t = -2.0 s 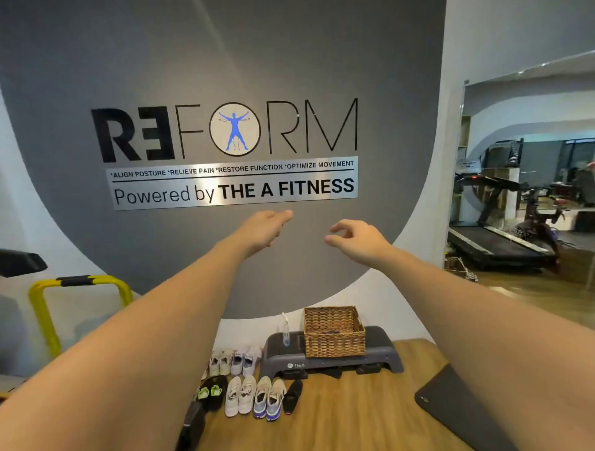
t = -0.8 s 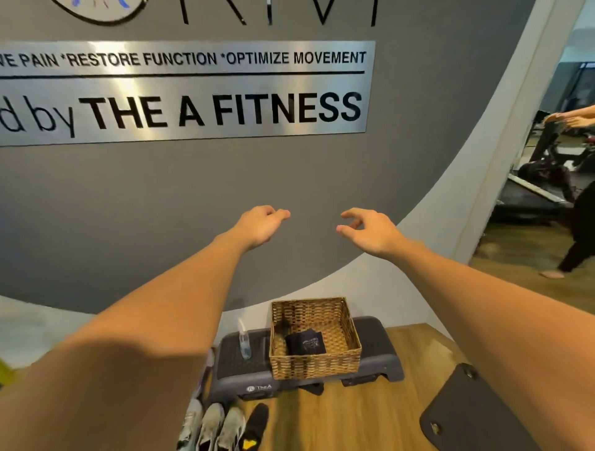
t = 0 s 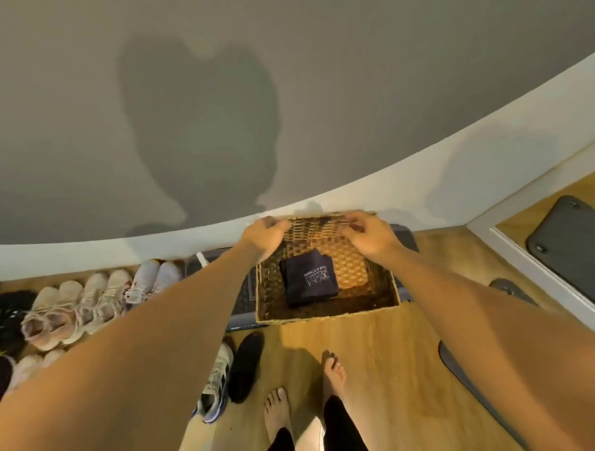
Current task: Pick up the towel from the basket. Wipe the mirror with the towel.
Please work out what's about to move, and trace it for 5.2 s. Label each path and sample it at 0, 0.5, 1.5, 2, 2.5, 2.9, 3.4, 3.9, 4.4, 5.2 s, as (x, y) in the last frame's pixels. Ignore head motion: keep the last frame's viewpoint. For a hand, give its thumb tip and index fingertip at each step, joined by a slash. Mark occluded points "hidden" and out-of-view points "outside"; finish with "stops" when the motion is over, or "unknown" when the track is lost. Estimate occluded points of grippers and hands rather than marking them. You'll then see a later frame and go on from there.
dark navy towel with white logo: (309, 277) (307, 273) (307, 233) outside hidden hidden hidden hidden hidden hidden
left hand: (290, 219)/(282, 226) (292, 269)/(282, 268) (289, 226)/(282, 225) outside unknown
right hand: (339, 226)/(344, 215) (318, 273)/(327, 262) (323, 223)/(325, 202) outside unknown

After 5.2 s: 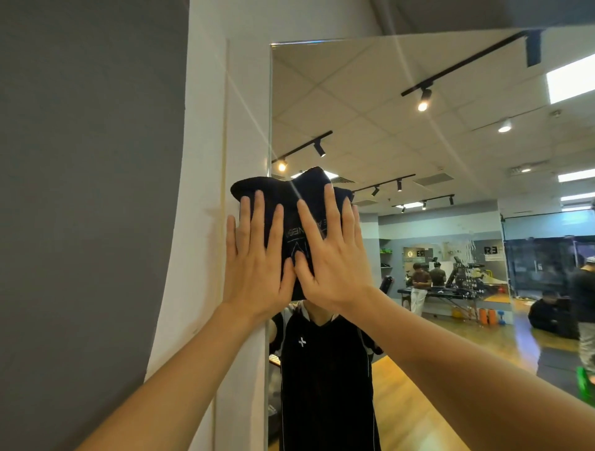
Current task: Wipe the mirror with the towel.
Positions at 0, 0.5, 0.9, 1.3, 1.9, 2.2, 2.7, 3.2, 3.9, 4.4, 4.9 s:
dark navy towel with white logo: (293, 232) (296, 184) (296, 108) (302, 72) (329, 75) (379, 75) (465, 76) (509, 73) outside outside outside
left hand: (288, 256)/(276, 208) (290, 191)/(281, 148) (289, 102)/(281, 62) (292, 62)/(285, 27) (327, 65)/(318, 27) (377, 67)/(366, 29) (471, 68)/(460, 29) (518, 64)/(508, 24) outside outside outside
right hand: (298, 252)/(307, 200) (298, 184)/(303, 144) (299, 96)/(301, 62) (302, 54)/(304, 23) (340, 57)/(340, 26) (389, 59)/(389, 29) (487, 61)/(484, 28) (536, 51)/(534, 19) outside outside outside

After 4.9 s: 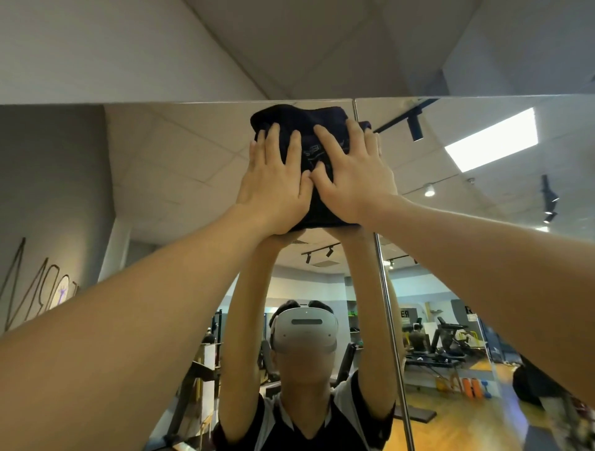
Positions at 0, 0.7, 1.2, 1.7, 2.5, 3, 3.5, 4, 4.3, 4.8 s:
dark navy towel with white logo: (310, 166) (244, 169) (178, 167) (88, 166) outside outside outside outside (21, 227) (161, 223)
left hand: (306, 168)/(291, 130) (234, 170)/(224, 132) (163, 168)/(156, 130) (67, 166)/(62, 127) outside outside outside outside (1, 251)/(1, 201) (159, 244)/(147, 195)
right hand: (318, 162)/(323, 122) (246, 166)/(254, 125) (173, 162)/(187, 123) (74, 160)/(95, 122) outside outside outside outside (19, 243)/(44, 192) (167, 237)/(191, 187)

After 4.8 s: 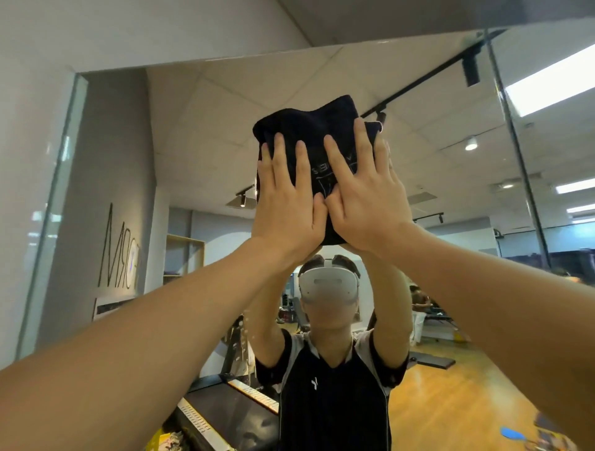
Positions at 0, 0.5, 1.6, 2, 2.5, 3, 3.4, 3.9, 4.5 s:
dark navy towel with white logo: (316, 172) (403, 164) (481, 202) (475, 221) (383, 230) (249, 238) (129, 251) (75, 257) (88, 309)
left hand: (321, 192)/(298, 146) (407, 185)/(384, 138) (486, 229)/(456, 180) (473, 249)/(448, 194) (369, 257)/(355, 204) (225, 266)/(217, 214) (108, 279)/(95, 229) (61, 281)/(48, 236) (79, 343)/(62, 294)
right hand: (329, 184)/(339, 137) (421, 178)/(426, 130) (504, 225)/(508, 172) (486, 243)/(496, 190) (385, 251)/(401, 200) (234, 263)/(257, 208) (106, 280)/(129, 221) (57, 279)/(70, 225) (74, 337)/(87, 283)

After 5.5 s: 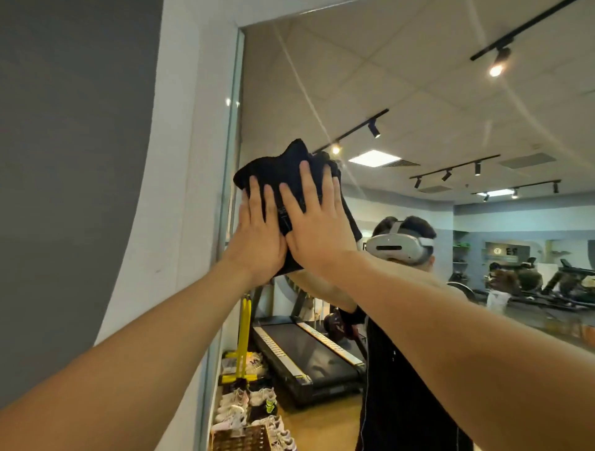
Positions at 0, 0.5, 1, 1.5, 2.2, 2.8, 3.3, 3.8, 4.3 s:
dark navy towel with white logo: (293, 206) (295, 272) (494, 296) outside outside outside outside (380, 307) (268, 293)
left hand: (289, 230)/(264, 186) (299, 298)/(283, 253) (506, 326)/(470, 264) outside outside outside (576, 348)/(562, 287) (356, 329)/(357, 281) (253, 317)/(246, 272)
right hand: (286, 222)/(285, 176) (304, 290)/(297, 250) (506, 324)/(503, 266) outside outside outside (594, 351)/outside (368, 326)/(391, 287) (251, 315)/(269, 274)

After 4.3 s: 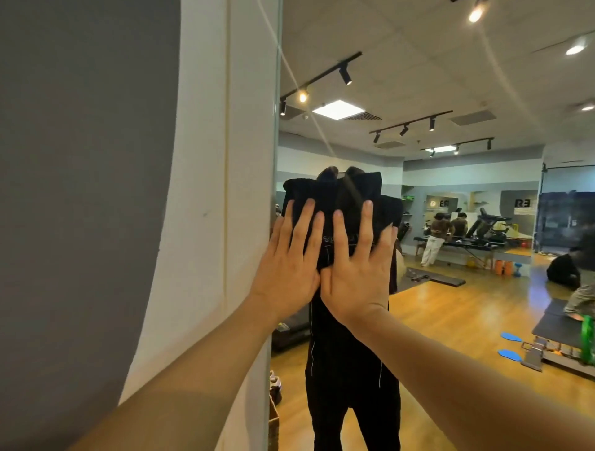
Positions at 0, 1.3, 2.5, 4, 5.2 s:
dark navy towel with white logo: (340, 232) (409, 322) (495, 275) outside outside
left hand: (319, 260)/(312, 212) (418, 358)/(384, 315) (490, 305)/(473, 262) outside (559, 428)/(565, 377)
right hand: (321, 258)/(342, 212) (417, 356)/(423, 314) (495, 303)/(499, 263) outside (570, 428)/(584, 375)

